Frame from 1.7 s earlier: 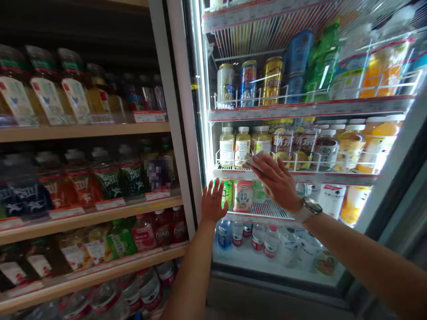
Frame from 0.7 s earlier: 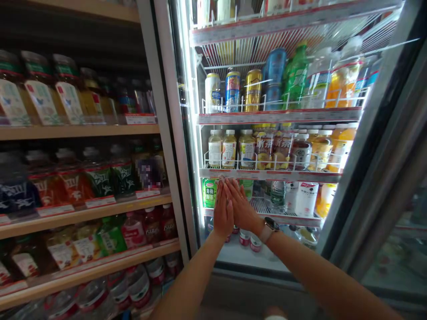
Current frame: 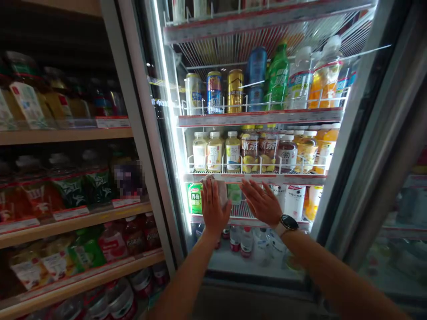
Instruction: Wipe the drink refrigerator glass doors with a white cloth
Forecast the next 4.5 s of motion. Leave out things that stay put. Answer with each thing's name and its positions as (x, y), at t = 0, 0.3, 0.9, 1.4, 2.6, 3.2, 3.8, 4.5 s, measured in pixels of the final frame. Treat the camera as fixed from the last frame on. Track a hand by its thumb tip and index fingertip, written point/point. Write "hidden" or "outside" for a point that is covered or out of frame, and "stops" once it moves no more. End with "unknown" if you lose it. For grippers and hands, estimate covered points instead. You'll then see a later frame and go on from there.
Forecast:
white cloth: (219, 190) (221, 194) (226, 215) (224, 216) (225, 194) (225, 188) (221, 178) (205, 173)
left hand: (228, 200)/(214, 184) (226, 204)/(222, 190) (225, 225)/(232, 215) (225, 224)/(226, 213) (228, 206)/(226, 192) (228, 198)/(228, 184) (223, 188)/(222, 173) (211, 184)/(206, 168)

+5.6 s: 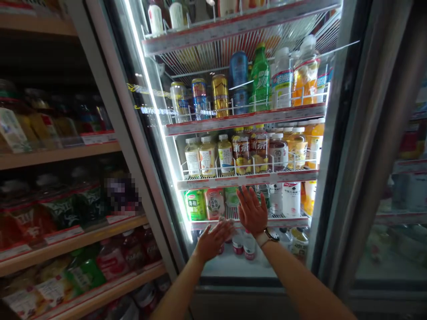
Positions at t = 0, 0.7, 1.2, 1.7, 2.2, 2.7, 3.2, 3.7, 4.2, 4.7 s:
white cloth: (224, 227) (197, 226) (223, 208) (219, 185) (225, 229) (222, 206) (218, 196) (211, 234) (175, 197) (179, 224)
left hand: (221, 235)/(233, 228) (200, 234)/(199, 223) (224, 218)/(228, 206) (225, 196)/(221, 180) (227, 238)/(237, 228) (227, 218)/(228, 206) (217, 206)/(220, 192) (213, 242)/(215, 231) (186, 202)/(171, 191) (187, 225)/(174, 214)

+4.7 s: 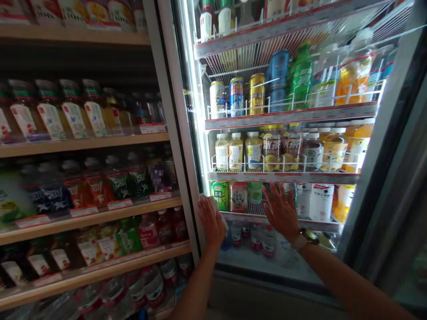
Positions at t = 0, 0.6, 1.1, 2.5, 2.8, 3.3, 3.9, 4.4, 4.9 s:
white cloth: (209, 207) (213, 202) (231, 179) (239, 202) (252, 194) (250, 189) (262, 210) (252, 220) (253, 169)
left hand: (216, 210)/(206, 198) (222, 207)/(211, 197) (239, 188)/(229, 175) (246, 211)/(238, 197) (258, 206)/(246, 189) (244, 196)/(236, 181) (240, 200)/(236, 185) stops
right hand: (265, 203)/(263, 188) (245, 201)/(240, 188) (246, 200)/(240, 189) (249, 201)/(241, 189) (266, 213)/(262, 197) (261, 198)/(247, 185) (275, 215)/(258, 214) (263, 226)/(248, 224) (264, 177)/(252, 168)

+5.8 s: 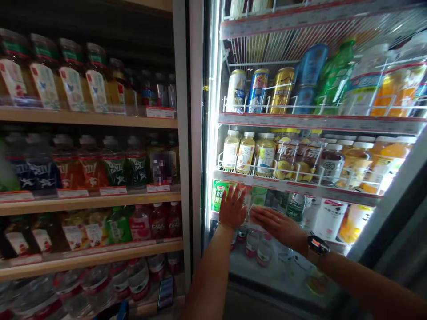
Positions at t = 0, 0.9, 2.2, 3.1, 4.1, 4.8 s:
white cloth: (255, 215) (252, 233) (273, 178) (266, 181) (269, 179) (258, 214)
right hand: (265, 223)/(251, 218) (261, 240)/(248, 236) (286, 189)/(275, 178) (278, 191)/(265, 181) (279, 191)/(270, 180) (271, 221)/(255, 216)

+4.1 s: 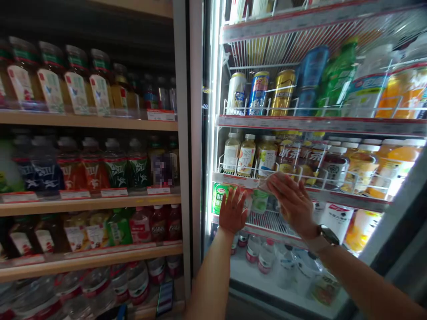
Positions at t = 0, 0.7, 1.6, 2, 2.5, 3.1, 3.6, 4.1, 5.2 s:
white cloth: (270, 183) (259, 219) (289, 222) (318, 210) (293, 242) (235, 195) (231, 205) (231, 201) (279, 226)
left hand: (245, 209)/(244, 193) (246, 209)/(245, 193) (245, 207)/(245, 193) (245, 206)/(245, 191) (245, 206)/(244, 192) (222, 197)/(219, 181) (221, 198)/(219, 183) (222, 200)/(219, 183) (220, 196)/(219, 181)
right hand: (280, 195)/(270, 184) (271, 226)/(255, 221) (302, 229)/(284, 225) (325, 220)/(314, 211) (305, 252)/(288, 244) (243, 206)/(230, 197) (240, 211)/(225, 205) (237, 213)/(222, 206) (288, 235)/(273, 229)

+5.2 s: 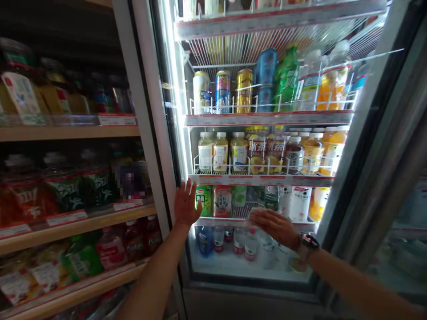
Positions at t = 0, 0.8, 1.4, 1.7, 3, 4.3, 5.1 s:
white cloth: (256, 217) (214, 166) (206, 221) (205, 239) (212, 242) (208, 235) (205, 201)
right hand: (263, 224)/(250, 221) (226, 178)/(211, 165) (216, 232)/(202, 225) (216, 246)/(201, 243) (224, 245)/(210, 244) (214, 243)/(201, 241) (212, 214)/(200, 207)

